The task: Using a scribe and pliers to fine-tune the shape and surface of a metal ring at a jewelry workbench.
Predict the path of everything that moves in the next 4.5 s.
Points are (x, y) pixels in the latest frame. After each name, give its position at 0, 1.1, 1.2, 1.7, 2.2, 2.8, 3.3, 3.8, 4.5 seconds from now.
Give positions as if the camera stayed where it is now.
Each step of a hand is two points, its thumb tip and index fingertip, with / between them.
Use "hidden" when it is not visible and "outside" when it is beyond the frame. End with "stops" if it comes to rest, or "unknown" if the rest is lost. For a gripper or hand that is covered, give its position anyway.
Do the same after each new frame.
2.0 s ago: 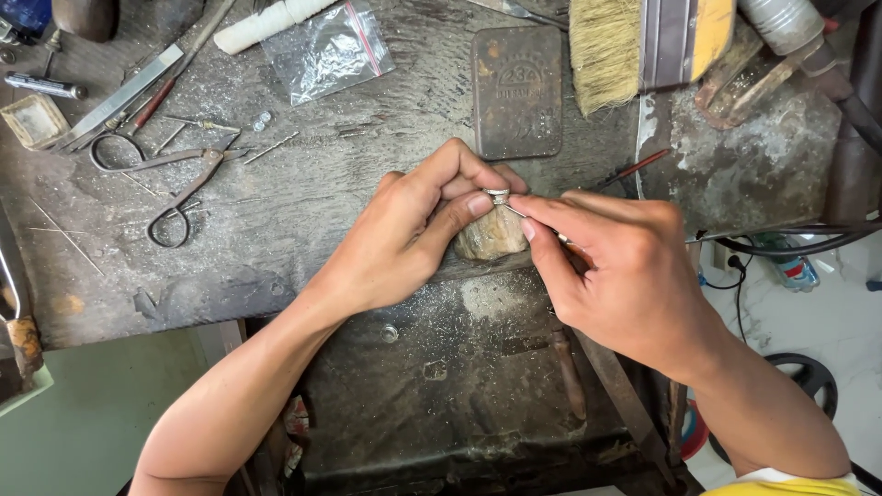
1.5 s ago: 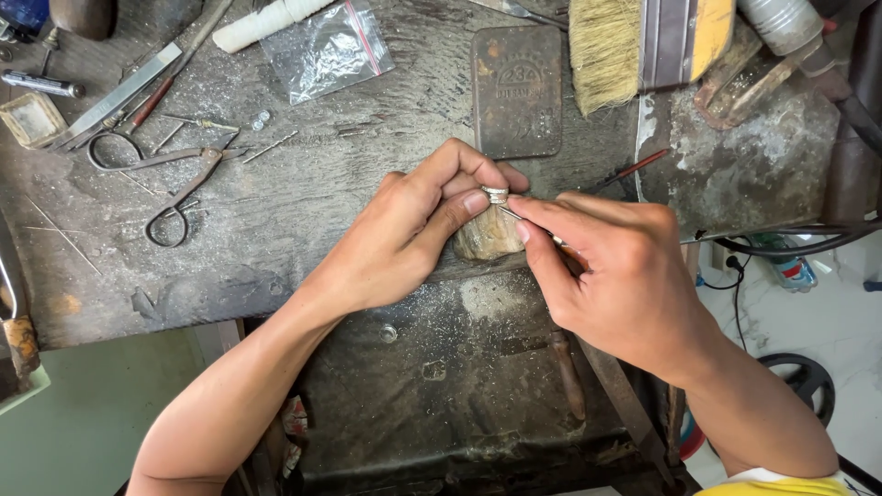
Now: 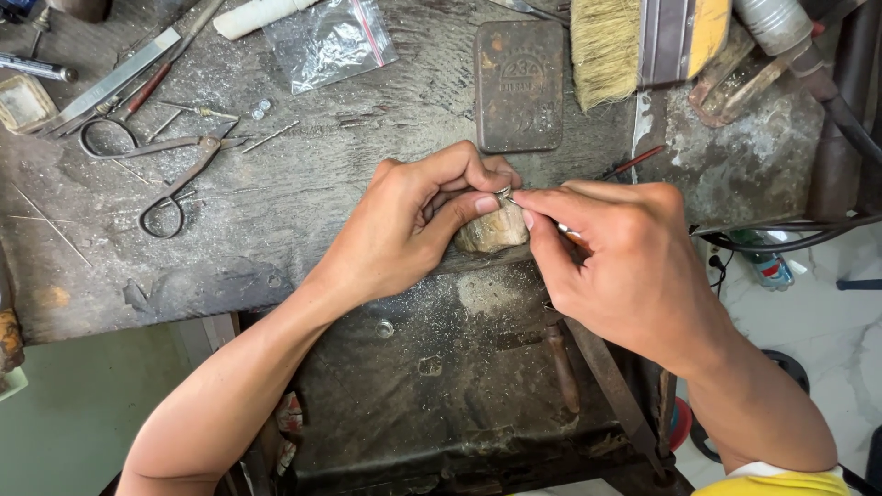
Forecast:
right hand: (530, 213)/(513, 194) (535, 205)/(542, 241) (553, 202)/(543, 251) (540, 223)/(524, 200) (538, 216)/(526, 206) (538, 213)/(519, 207) (534, 211)/(518, 208) stops

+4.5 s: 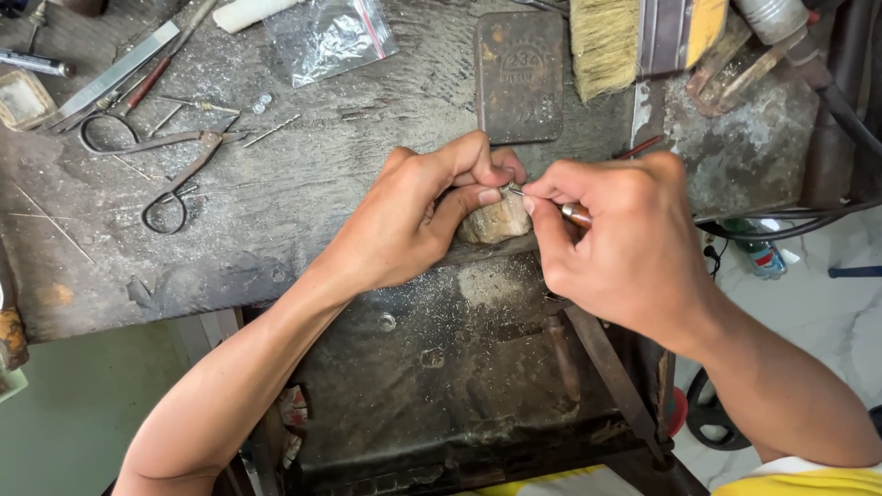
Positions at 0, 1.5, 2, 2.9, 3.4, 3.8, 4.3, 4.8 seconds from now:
wooden-handled metal scribe: (566, 209) (565, 210) (565, 210) (566, 209) (577, 211) (587, 213) (577, 217) (574, 228)
left hand: (490, 187)/(479, 193) (495, 189)/(484, 198) (495, 189)/(481, 195) (496, 190)/(482, 196) (501, 194)/(487, 200) (497, 186)/(500, 186) (494, 179)/(510, 172) (506, 184)/(520, 183)
right hand: (535, 197)/(524, 203) (537, 195)/(521, 204) (542, 191)/(533, 211) (538, 194)/(529, 211) (546, 188)/(555, 235) (552, 198)/(541, 177) (546, 200)/(527, 174) (553, 218)/(535, 181)

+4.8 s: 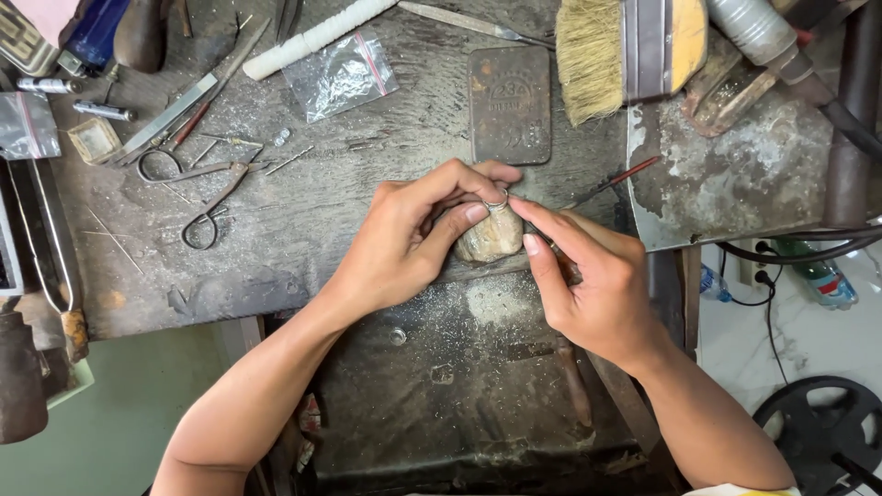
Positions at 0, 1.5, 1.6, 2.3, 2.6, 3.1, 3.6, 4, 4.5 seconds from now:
wooden-handled metal scribe: (554, 247) (554, 241) (554, 240) (555, 236) (553, 237) (553, 238) (552, 237) (554, 230) (550, 229)
left hand: (484, 204)/(496, 203) (481, 207)/(495, 200) (482, 207)/(491, 207) (480, 209)/(479, 212) stops
right hand: (533, 237)/(516, 201) (520, 224)/(508, 203) (522, 224)/(506, 203) (523, 222)/(504, 207) (526, 219)/(505, 205) (522, 219)/(505, 205) (521, 221)/(506, 206) (524, 219)/(516, 222) (524, 217)/(517, 228)

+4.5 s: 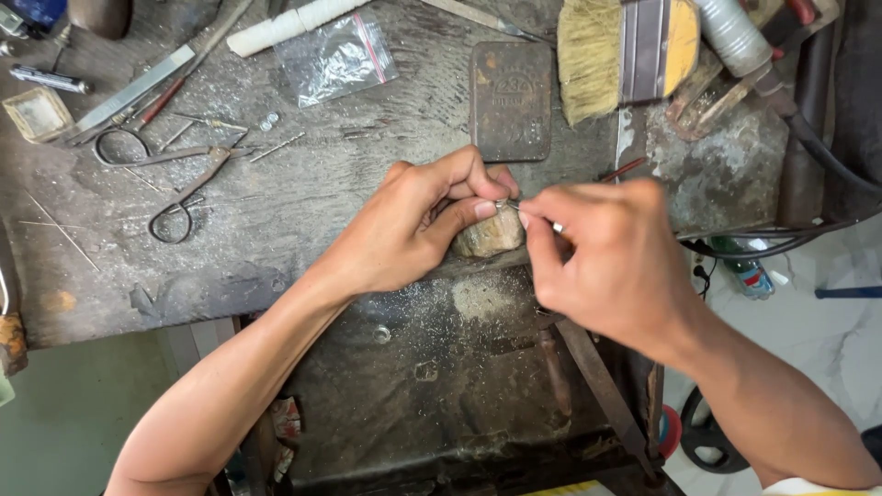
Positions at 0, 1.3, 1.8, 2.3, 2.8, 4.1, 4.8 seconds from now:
right hand: (532, 214)/(524, 224) (534, 207)/(523, 213) (540, 203)/(518, 220) (535, 212)/(537, 235) (534, 216)/(521, 210) (533, 220)/(513, 203) (527, 219)/(508, 206)

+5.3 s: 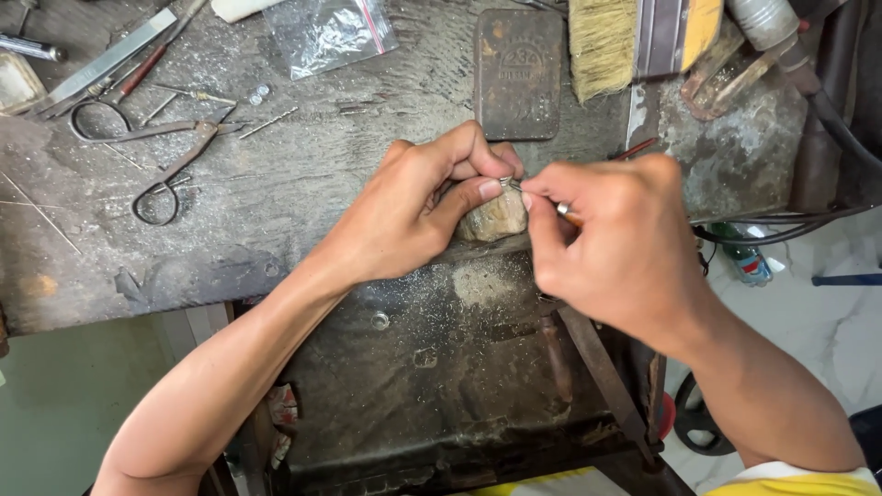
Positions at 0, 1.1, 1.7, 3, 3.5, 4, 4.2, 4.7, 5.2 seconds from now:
right hand: (535, 193)/(521, 199) (543, 181)/(517, 196) (536, 188)/(526, 197) (535, 197)/(516, 178) (534, 197)/(514, 178) (536, 193)/(516, 198) (543, 193)/(514, 187) (541, 192)/(550, 230) (539, 185)/(525, 215)

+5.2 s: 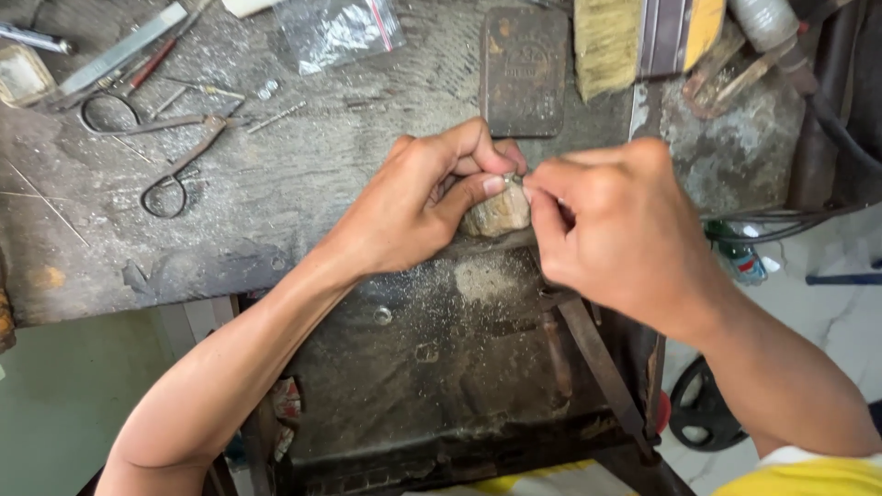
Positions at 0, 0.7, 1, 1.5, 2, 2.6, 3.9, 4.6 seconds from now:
right hand: (544, 181)/(530, 211) (535, 197)/(515, 173) (536, 194)/(516, 173) (532, 191)/(517, 176) (536, 193)/(527, 198) (545, 187)/(529, 221) (543, 195)/(561, 236) (543, 197)/(564, 237)

